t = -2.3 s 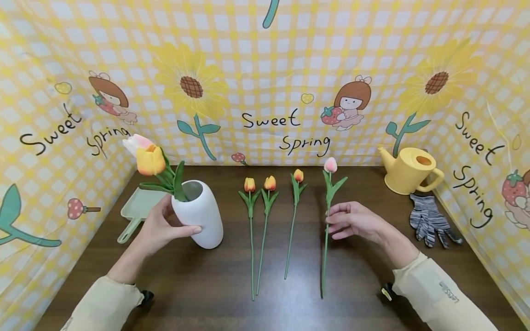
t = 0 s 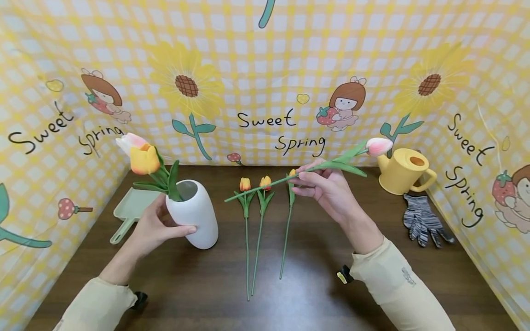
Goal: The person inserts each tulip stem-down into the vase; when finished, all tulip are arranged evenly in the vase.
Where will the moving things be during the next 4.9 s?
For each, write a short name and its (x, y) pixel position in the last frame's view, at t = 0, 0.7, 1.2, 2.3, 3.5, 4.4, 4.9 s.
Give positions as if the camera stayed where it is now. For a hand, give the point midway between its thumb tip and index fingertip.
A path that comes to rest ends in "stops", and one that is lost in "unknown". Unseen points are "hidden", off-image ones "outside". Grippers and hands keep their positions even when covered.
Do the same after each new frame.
pink and white tulip: (308, 171) (293, 162) (280, 150) (233, 142) (201, 140) (172, 167) (178, 163)
right hand: (291, 173) (277, 164) (258, 156) (205, 161) (186, 167) (178, 175) (181, 173)

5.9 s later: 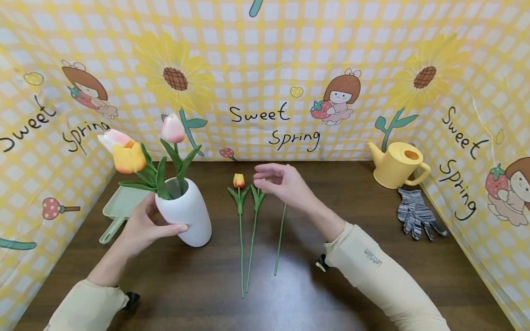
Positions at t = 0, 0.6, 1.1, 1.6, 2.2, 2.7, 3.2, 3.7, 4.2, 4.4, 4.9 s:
orange-yellow tulip: (283, 214) (283, 214) (284, 213) (284, 212) (285, 214) (289, 215) (294, 216) (298, 200) (311, 182) (309, 183) (300, 167)
right hand: (247, 177) (280, 203) (273, 211) (274, 212) (275, 214) (278, 215) (282, 211) (287, 197) (298, 184) (297, 183) (286, 172)

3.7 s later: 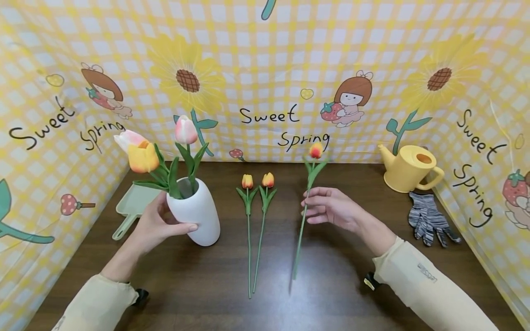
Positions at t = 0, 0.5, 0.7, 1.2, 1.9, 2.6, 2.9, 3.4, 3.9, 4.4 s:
orange-yellow tulip: (306, 202) (320, 184) (318, 185) (309, 169) (289, 138) (281, 139) (270, 144) (262, 145) (268, 143) (261, 147)
right hand: (296, 199) (307, 186) (306, 185) (295, 174) (265, 146) (251, 148) (241, 155) (233, 157) (236, 158) (231, 161)

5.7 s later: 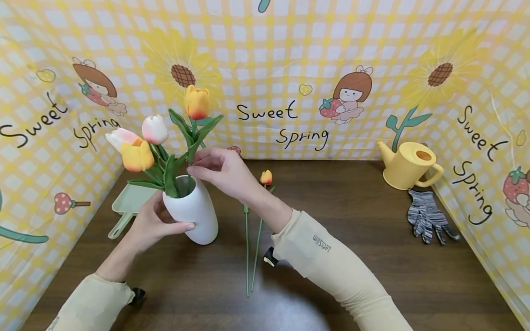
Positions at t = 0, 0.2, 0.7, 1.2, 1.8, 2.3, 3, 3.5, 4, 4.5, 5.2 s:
orange-yellow tulip: (193, 145) (189, 144) (190, 160) stops
orange-yellow tulip: (261, 224) (261, 224) (261, 224) (261, 224) (261, 224) (261, 223) (261, 223) (262, 223) (262, 223) (269, 221) (283, 217)
right hand: (182, 167) (181, 169) (201, 172) (238, 187) (254, 213) (251, 218) (251, 218) (251, 219) (253, 219) (258, 211) (272, 204)

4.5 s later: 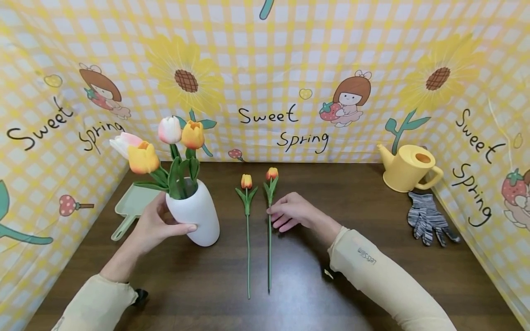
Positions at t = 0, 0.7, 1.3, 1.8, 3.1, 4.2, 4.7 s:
orange-yellow tulip: (270, 222) (286, 218) (293, 199) (304, 181) (280, 153) (222, 161) (196, 174)
right hand: (260, 213) (273, 205) (285, 194) (290, 186) (259, 158) (200, 175) (194, 187)

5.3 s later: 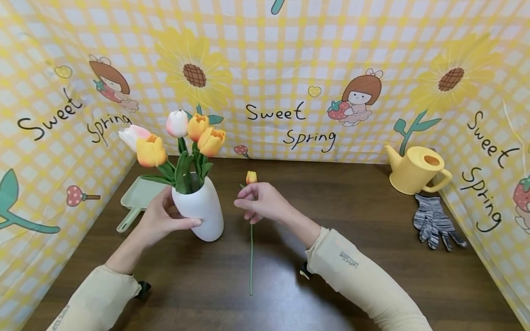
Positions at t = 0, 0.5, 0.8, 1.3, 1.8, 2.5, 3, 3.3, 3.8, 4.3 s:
orange-yellow tulip: (252, 225) (252, 225) (252, 224) (255, 224) (255, 225) (257, 222) (261, 209) (268, 202) (280, 197) (295, 194)
right hand: (228, 202) (240, 220) (241, 223) (242, 223) (244, 224) (249, 219) (253, 207) (259, 201) (269, 198) (280, 198)

